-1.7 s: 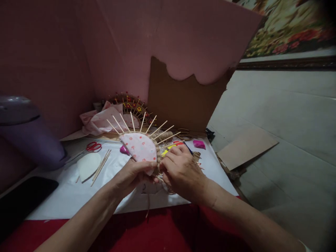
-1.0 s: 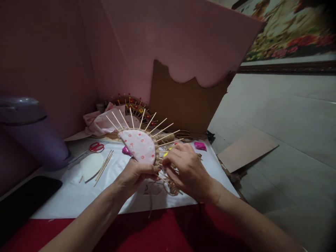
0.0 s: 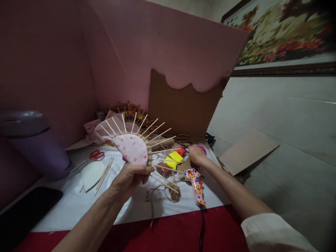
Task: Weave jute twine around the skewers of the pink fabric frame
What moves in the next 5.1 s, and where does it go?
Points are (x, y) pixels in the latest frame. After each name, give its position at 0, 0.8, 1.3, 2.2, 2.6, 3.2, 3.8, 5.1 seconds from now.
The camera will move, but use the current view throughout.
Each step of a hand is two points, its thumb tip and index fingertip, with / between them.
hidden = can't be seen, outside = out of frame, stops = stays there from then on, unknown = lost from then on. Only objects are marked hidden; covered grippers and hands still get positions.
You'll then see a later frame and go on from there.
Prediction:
pink fabric half-circle frame with skewers and jute twine: (134, 148) (133, 150) (139, 153) (142, 154) (143, 155) (142, 154) (142, 151) (137, 153)
dark blue thread snips: (187, 151) (181, 181) (165, 179) (164, 178) (164, 178) (168, 178) (189, 154) (189, 159)
left hand: (152, 169)/(147, 173) (150, 170)/(146, 173) (155, 176)/(150, 178) (156, 181)/(150, 182) (156, 180)/(157, 174) (157, 179)/(152, 179) (161, 178)/(162, 172) (158, 171)/(157, 179)
right hand: (190, 154)/(189, 153) (188, 185)/(180, 181) (170, 185)/(161, 175) (170, 183)/(162, 178) (170, 184)/(162, 178) (173, 184)/(167, 182) (188, 155)/(187, 151) (165, 177)/(159, 173)

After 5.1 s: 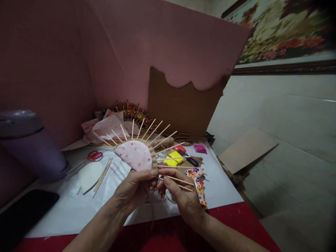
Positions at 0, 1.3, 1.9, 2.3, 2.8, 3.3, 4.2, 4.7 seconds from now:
pink fabric half-circle frame with skewers and jute twine: (136, 154) (129, 152) (129, 152) (130, 153) (132, 153) (132, 151) (137, 152) (135, 152)
left hand: (159, 173)/(158, 181) (157, 172)/(152, 172) (158, 175)/(154, 176) (158, 176)/(158, 180) (159, 178)/(158, 178) (153, 161)/(159, 169) (156, 162)/(160, 167) (158, 164)/(162, 169)
right hand: (166, 179)/(159, 174) (168, 175)/(165, 173) (163, 172)/(163, 175) (162, 173)/(161, 175) (162, 173)/(161, 175) (164, 172)/(162, 176) (164, 172)/(163, 176) (167, 171)/(165, 175)

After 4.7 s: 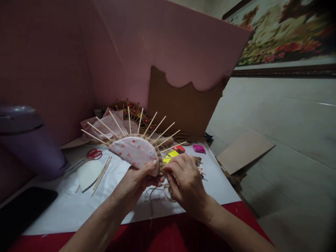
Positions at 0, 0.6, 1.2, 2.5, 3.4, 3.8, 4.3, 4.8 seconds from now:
pink fabric half-circle frame with skewers and jute twine: (135, 150) (136, 150) (134, 147) (127, 147) (138, 147) (127, 152) (124, 152) (124, 153)
floral hot glue gun: (201, 174) (201, 174) (201, 174) (213, 169) (216, 155) (247, 166) (186, 175) (185, 177)
left hand: (158, 162)/(162, 167) (158, 161)/(163, 166) (157, 160)/(161, 162) (151, 155)/(153, 160) (155, 150)/(154, 154) (150, 161)/(154, 164) (148, 162)/(153, 162) (148, 164)/(148, 160)
right hand: (167, 170)/(165, 173) (173, 175)/(164, 171) (213, 164)/(211, 165) (214, 183)/(216, 166) (214, 169)/(220, 154) (215, 172)/(217, 166) (181, 190)/(171, 180) (178, 192)/(168, 182)

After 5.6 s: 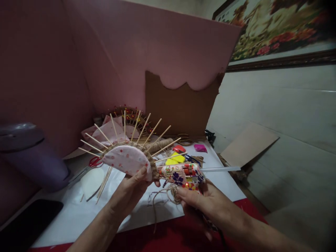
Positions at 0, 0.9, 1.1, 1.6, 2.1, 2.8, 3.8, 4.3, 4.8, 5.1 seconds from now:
pink fabric half-circle frame with skewers and jute twine: (129, 159) (128, 160) (128, 160) (127, 160) (127, 159) (127, 159) (126, 160) (126, 158) (118, 155) (118, 154)
floral hot glue gun: (184, 175) (185, 173) (184, 174) (184, 174) (184, 175) (184, 174) (185, 174) (200, 168) (198, 176) (197, 178)
left hand: (147, 167)/(154, 167) (149, 168)/(154, 170) (149, 168)/(154, 171) (148, 168)/(154, 171) (148, 166)/(152, 166) (148, 167)/(155, 168) (147, 168)/(153, 170) (145, 164)/(151, 168) (139, 157)/(142, 160) (140, 158)/(141, 162)
right hand: (176, 187)/(183, 209) (176, 184)/(187, 210) (175, 185)/(193, 215) (173, 184)/(188, 210) (175, 185)/(187, 211) (174, 185)/(193, 212) (175, 185)/(190, 210) (190, 179)/(192, 198) unknown

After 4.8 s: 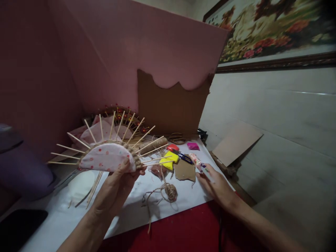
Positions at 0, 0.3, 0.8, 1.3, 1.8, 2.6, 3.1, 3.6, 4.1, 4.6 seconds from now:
pink fabric half-circle frame with skewers and jute twine: (109, 156) (109, 156) (116, 160) (118, 163) (118, 163) (119, 163) (120, 163) stops
floral hot glue gun: (191, 174) (191, 176) (200, 190) stops
left hand: (131, 158)/(134, 161) (132, 158)/(133, 162) (139, 164)/(143, 169) (144, 171)/(141, 165) (144, 169)/(145, 171) (144, 169)/(150, 174) (145, 169)/(150, 174) (146, 169)/(150, 180) (146, 173)/(145, 170) (146, 174)/(146, 169)

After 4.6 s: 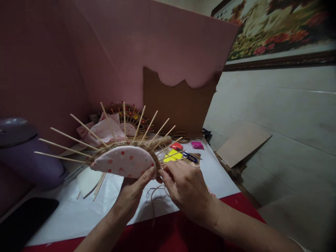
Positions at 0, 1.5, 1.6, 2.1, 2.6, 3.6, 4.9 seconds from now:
pink fabric half-circle frame with skewers and jute twine: (125, 160) (126, 160) (128, 159) (137, 158) (136, 158) (136, 157) (129, 160)
left hand: (152, 170)/(151, 165) (153, 170)/(154, 174) (153, 169)/(155, 176) (156, 168)/(160, 175) (157, 168)/(163, 173) (157, 169)/(163, 175) (146, 165)/(159, 164)
right hand: (163, 171)/(166, 178) (172, 177)/(164, 182) (171, 177)/(163, 182) (166, 175)/(164, 184) (168, 179)/(164, 178) (170, 175)/(166, 175) (169, 186)/(163, 173)

